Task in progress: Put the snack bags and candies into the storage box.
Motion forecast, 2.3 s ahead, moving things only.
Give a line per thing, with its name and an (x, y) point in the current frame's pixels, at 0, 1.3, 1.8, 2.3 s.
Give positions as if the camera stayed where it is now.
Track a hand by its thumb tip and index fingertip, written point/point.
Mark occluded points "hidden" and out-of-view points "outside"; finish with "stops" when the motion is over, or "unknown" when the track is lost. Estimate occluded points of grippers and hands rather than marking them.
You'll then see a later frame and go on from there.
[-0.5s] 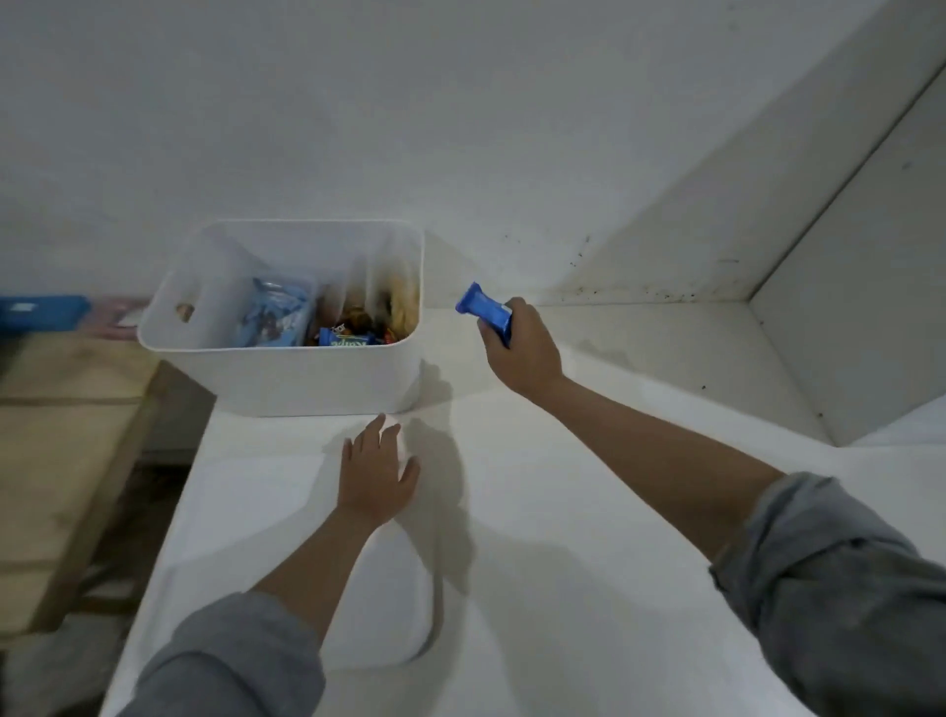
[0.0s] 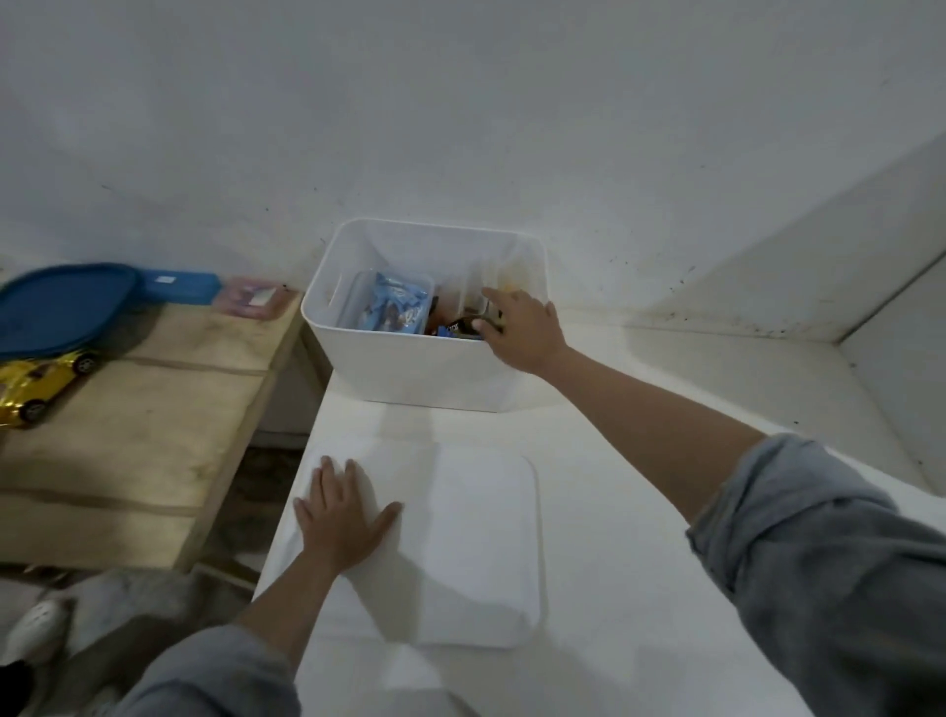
white storage box lid: (414, 543) (436, 347) (437, 275) (435, 284)
left hand: (399, 498)/(344, 458) (365, 338)/(284, 296) (355, 258)/(320, 237) (363, 275)/(324, 247)
right hand: (477, 320)/(486, 292) (542, 335)/(586, 316) (536, 268)/(553, 258) (521, 292)/(537, 276)

